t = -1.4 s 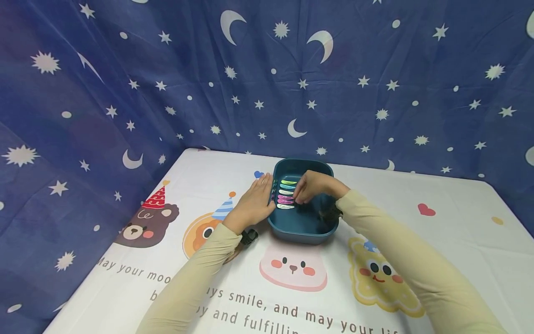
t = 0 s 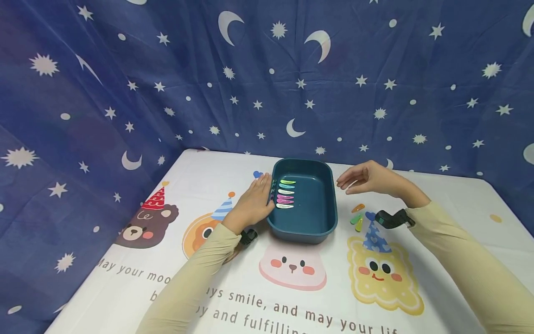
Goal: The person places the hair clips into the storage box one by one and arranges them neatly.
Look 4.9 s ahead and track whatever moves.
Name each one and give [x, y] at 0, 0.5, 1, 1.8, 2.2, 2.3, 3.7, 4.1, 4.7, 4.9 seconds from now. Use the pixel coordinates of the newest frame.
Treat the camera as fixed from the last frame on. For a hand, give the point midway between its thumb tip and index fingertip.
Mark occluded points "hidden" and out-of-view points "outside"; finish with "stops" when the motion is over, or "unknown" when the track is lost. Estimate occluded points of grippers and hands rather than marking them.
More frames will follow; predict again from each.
yellow hair clip: [359, 225] [359, 225] [359, 225] [359, 225] [361, 226] [361, 227] [362, 225] [363, 211] [338, 195] [326, 193]
right hand: [341, 190] [358, 210] [360, 221] [358, 224] [361, 227] [362, 227] [366, 227] [368, 214] [344, 197] [332, 195]

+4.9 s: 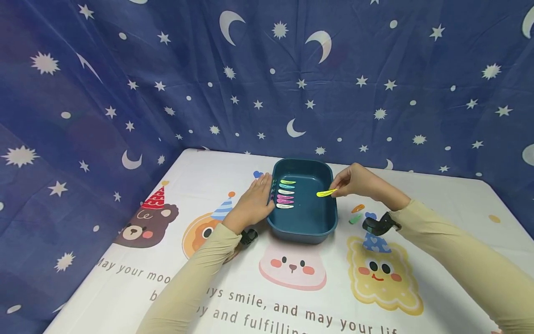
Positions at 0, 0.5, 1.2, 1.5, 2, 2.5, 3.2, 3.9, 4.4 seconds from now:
yellow hair clip: [326, 193] [301, 197] [284, 206] [283, 207] [281, 208] [284, 211] stops
right hand: [332, 195] [306, 197] [288, 204] [286, 205] [287, 207] [292, 210] [294, 205] [302, 188] [329, 186]

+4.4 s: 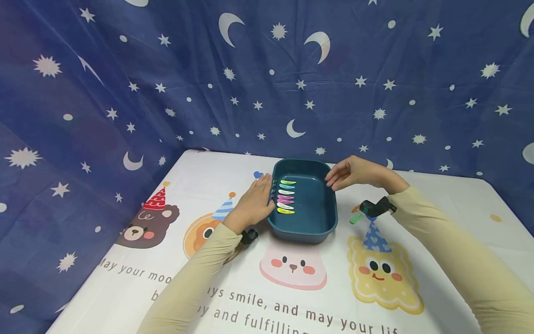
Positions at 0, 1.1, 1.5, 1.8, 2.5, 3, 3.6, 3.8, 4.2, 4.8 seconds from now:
green hair clip: [356, 218] [356, 218] [356, 218] [356, 218] [356, 219] [357, 219] [360, 218] [361, 211] [358, 194] [321, 190]
right hand: [329, 186] [358, 209] [358, 216] [358, 217] [355, 218] [359, 219] [365, 218] [368, 211] [365, 195] [326, 189]

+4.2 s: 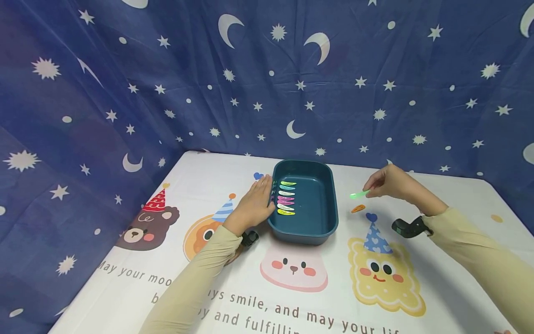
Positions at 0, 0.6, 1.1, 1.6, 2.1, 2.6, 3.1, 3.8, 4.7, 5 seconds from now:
green hair clip: [359, 195] [321, 191] [295, 202] [285, 212] [284, 216] stops
right hand: [365, 196] [326, 190] [300, 199] [288, 208] [288, 213] [293, 217] [296, 215] [312, 196] [354, 200] [358, 205]

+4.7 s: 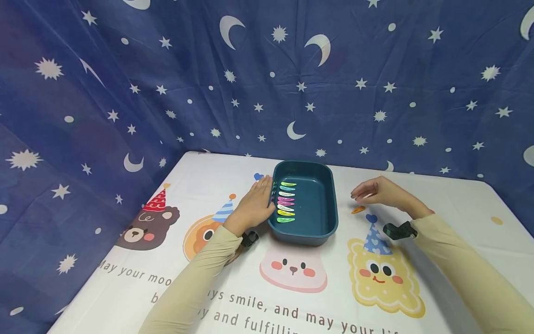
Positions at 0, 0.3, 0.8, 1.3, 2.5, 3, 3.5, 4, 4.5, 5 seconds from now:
right hand: [354, 201] [358, 206] [359, 209] [360, 209] [353, 208] [359, 210] [359, 211] [361, 212] [367, 213] [369, 211]

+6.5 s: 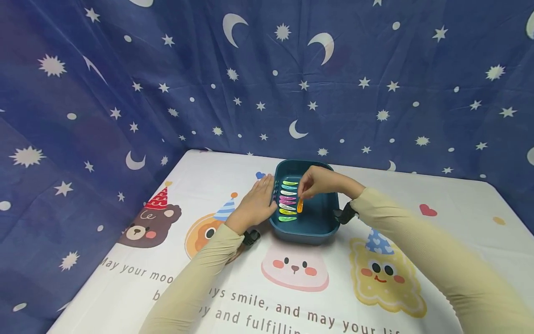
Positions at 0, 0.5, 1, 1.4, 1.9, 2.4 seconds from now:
orange hair clip: [300, 205] [289, 216] [291, 222] [292, 224] [286, 223] hidden
right hand: [300, 198] [288, 208] [293, 216] stops

